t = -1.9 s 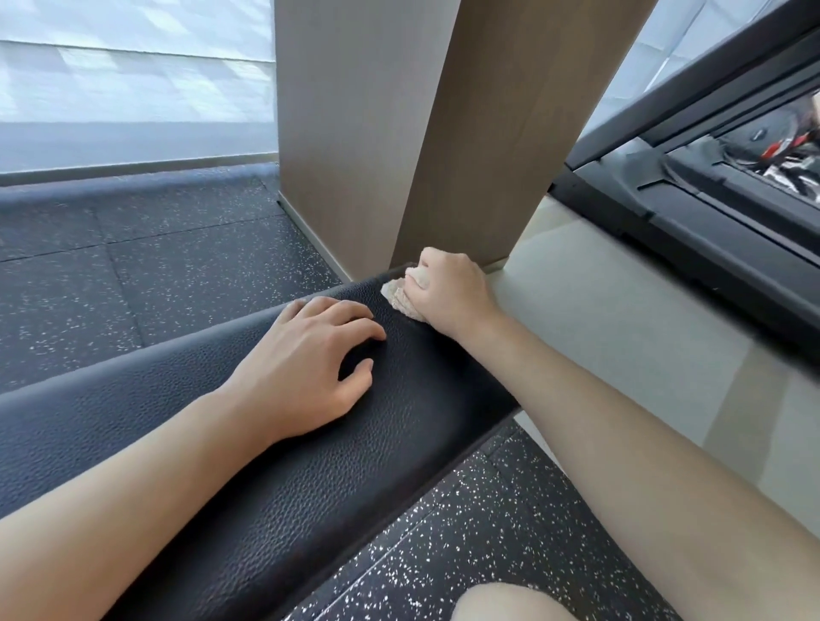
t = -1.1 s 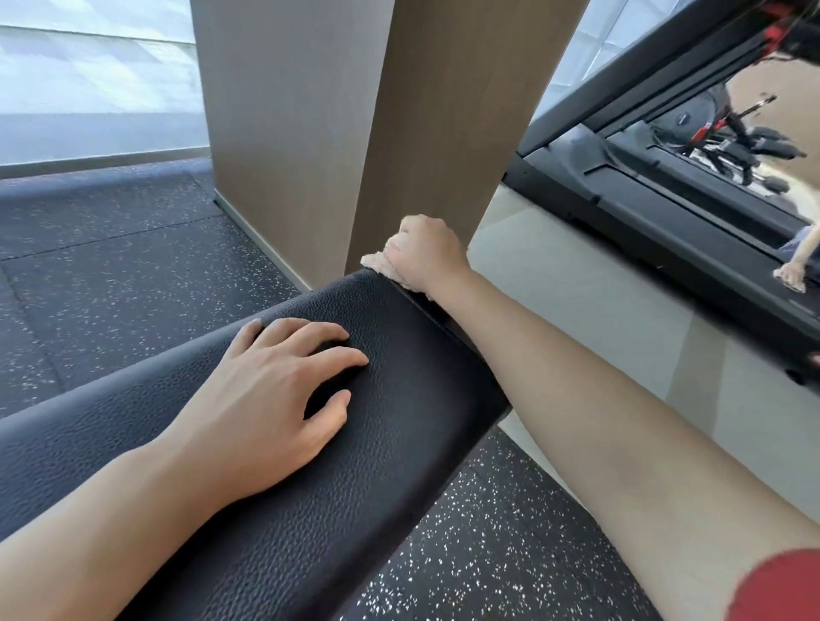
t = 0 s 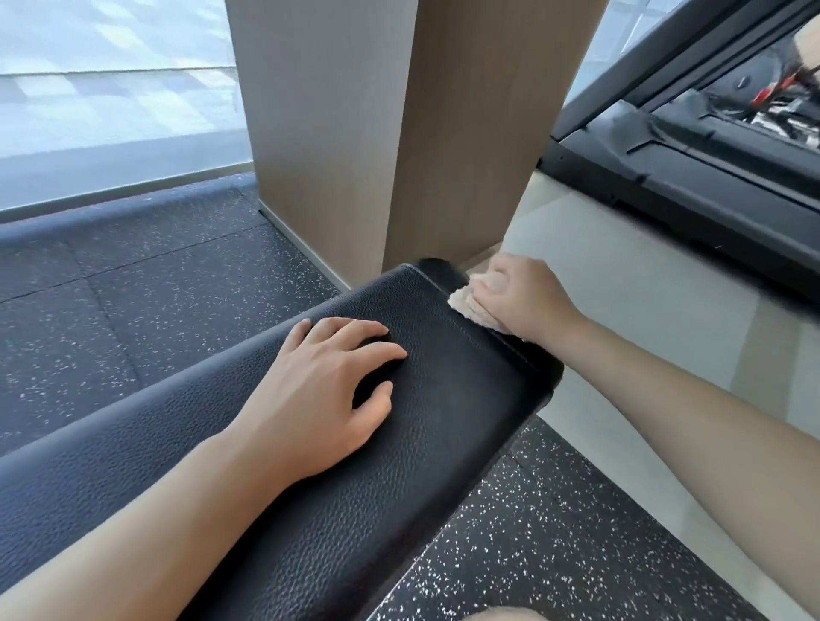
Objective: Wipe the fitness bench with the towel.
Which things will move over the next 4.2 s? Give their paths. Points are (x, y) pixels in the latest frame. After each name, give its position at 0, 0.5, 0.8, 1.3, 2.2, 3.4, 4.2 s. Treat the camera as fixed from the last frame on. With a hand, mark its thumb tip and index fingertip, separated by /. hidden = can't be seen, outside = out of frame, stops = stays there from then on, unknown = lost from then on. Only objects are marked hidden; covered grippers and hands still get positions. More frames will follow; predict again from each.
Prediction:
small beige towel: (475, 305) (406, 327) (365, 276) (259, 335) (445, 308) (457, 377) outside
left hand: (389, 385)/(404, 357) (378, 386)/(389, 374) (375, 387)/(389, 371) (277, 473)/(311, 423) (379, 398)/(396, 352) (424, 362)/(435, 324) outside
right hand: (477, 284)/(501, 296) (403, 301)/(430, 308) (375, 246)/(383, 251) (253, 315)/(274, 317) (447, 292)/(466, 302) (444, 364)/(487, 370) outside/(38, 514)

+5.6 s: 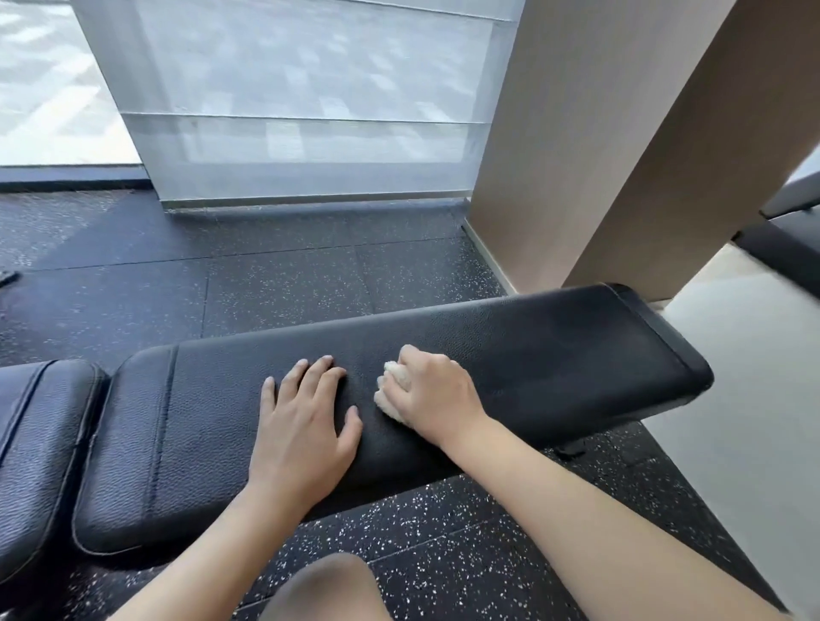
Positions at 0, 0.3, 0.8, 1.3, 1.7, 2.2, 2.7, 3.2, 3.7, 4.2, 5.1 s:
small beige towel: (393, 385) (513, 350) (384, 398) (553, 350) (299, 344) (250, 432) (163, 352) (220, 465) (218, 469) (423, 427) (672, 336)
left hand: (353, 410)/(339, 379) (353, 409)/(338, 377) (349, 412)/(338, 379) (352, 413)/(341, 383) (221, 443)/(232, 420) (149, 462)/(168, 435) (134, 466)/(157, 439) (131, 466)/(154, 442) (134, 468)/(153, 437) (346, 424)/(351, 403) (544, 375)/(542, 351)
right hand: (390, 374)/(412, 381) (519, 335)/(537, 347) (382, 382)/(401, 384) (553, 336)/(567, 351) (290, 331)/(306, 324) (245, 453)/(243, 418) (148, 358)/(169, 351) (213, 476)/(212, 452) (212, 484)/(214, 458) (429, 433)/(423, 409) (680, 331)/(671, 328)

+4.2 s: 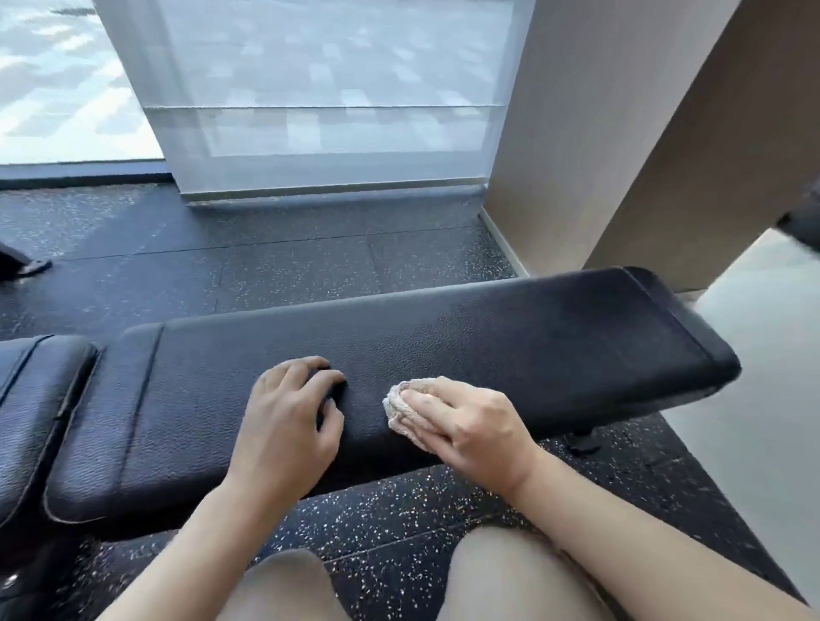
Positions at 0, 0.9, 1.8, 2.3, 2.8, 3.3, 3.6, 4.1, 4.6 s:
small beige towel: (404, 410) (696, 323) (540, 266) (389, 287) (213, 308) (209, 428) (342, 324) (269, 406) (267, 354)
left hand: (326, 404)/(335, 383) (544, 361)/(545, 337) (544, 360)/(541, 331) (377, 389)/(384, 355) (136, 436)/(157, 392) (134, 438)/(154, 396) (185, 409)/(180, 394) stops
right hand: (409, 415)/(406, 391) (704, 317)/(695, 315) (543, 269)/(548, 274) (390, 283)/(400, 292) (222, 301)/(232, 315) (196, 448)/(197, 428) (331, 322)/(348, 312) (252, 415)/(276, 400) (259, 347)/(278, 344)

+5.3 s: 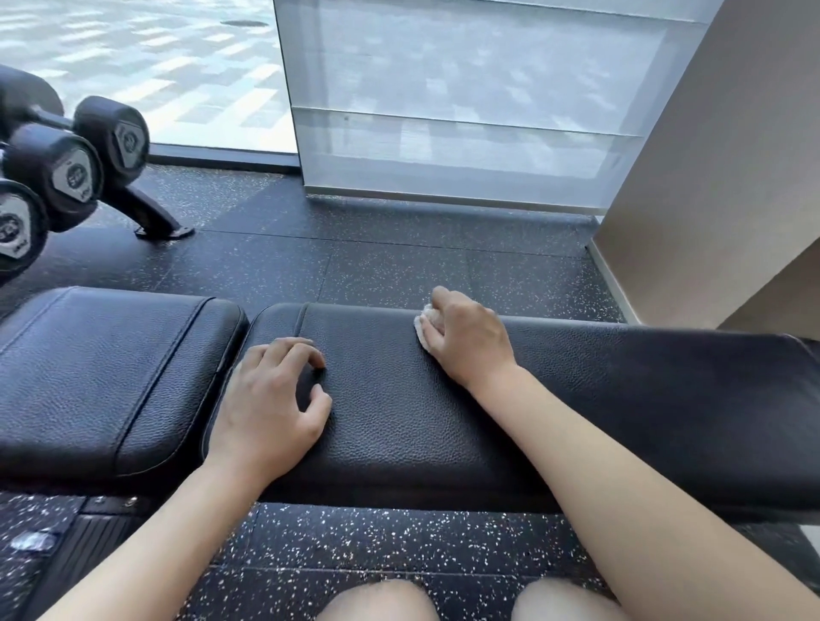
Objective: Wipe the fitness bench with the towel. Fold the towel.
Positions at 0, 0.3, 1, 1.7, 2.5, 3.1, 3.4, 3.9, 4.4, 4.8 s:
small beige towel: (428, 325) (460, 435) (524, 311) hidden hidden hidden hidden hidden hidden hidden
right hand: (423, 318)/(440, 321) (446, 432)/(476, 435) (513, 299)/(527, 302) unknown

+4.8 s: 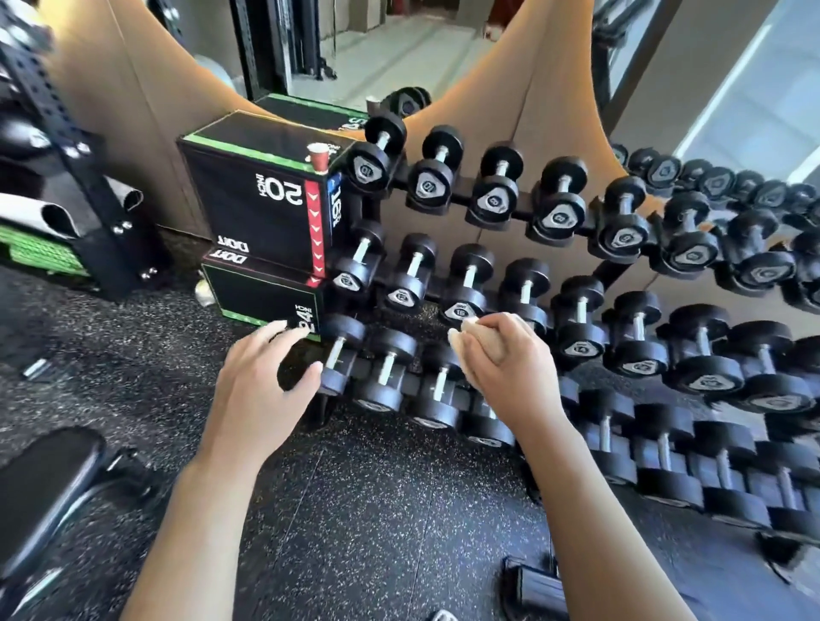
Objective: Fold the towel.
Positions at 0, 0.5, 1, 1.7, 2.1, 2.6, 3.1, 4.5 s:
small beige towel: (478, 347) (471, 264) (435, 224) (285, 164) (232, 136) (213, 120) (235, 107) (225, 78)
left hand: (313, 364)/(304, 330) (342, 285)/(331, 259) (331, 234)/(317, 213) (184, 179)/(178, 169) (118, 162)/(107, 145) (102, 136)/(90, 122) (149, 103)/(142, 92) (178, 71)/(182, 63)
right hand: (463, 334)/(472, 328) (463, 253)/(467, 253) (429, 216)/(430, 215) (276, 156)/(281, 155) (221, 128)/(228, 129) (201, 110)/(210, 113) (226, 99)/(232, 102) (220, 74)/(228, 77)

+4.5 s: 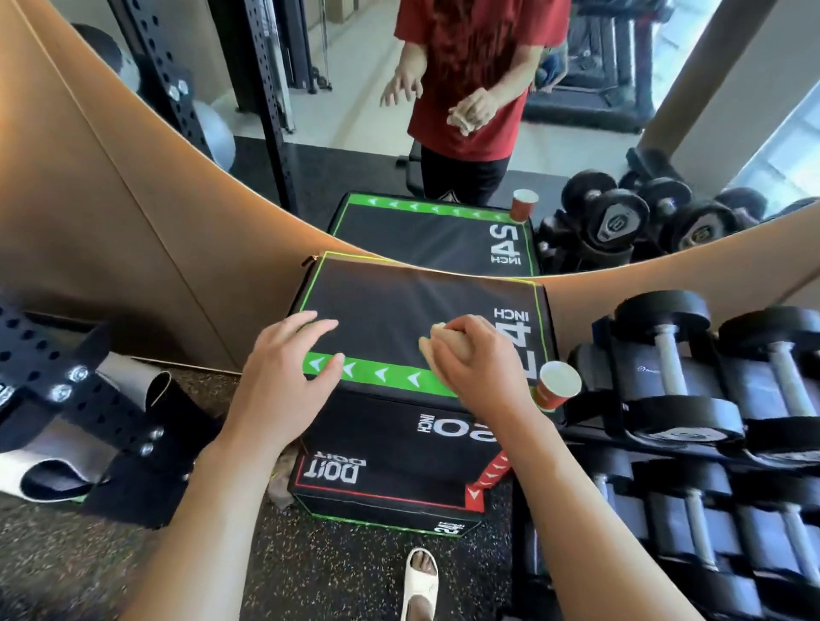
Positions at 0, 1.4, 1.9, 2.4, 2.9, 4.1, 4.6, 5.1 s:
small beige towel: (446, 350) (427, 302) (428, 324) (418, 331) (397, 327) (398, 333) (406, 344) (409, 339)
left hand: (336, 356)/(334, 322) (407, 312)/(410, 292) (412, 321)/(416, 303) (413, 335)/(411, 330) (385, 329)/(390, 319) (363, 340)/(355, 344) (400, 305)/(411, 289) (373, 301)/(394, 297)
right hand: (435, 343)/(448, 340) (420, 302)/(427, 293) (454, 323)/(449, 321) (427, 332)/(429, 330) (403, 324)/(394, 322) (454, 350)/(461, 354) (443, 330)/(445, 317) (461, 322)/(457, 323)

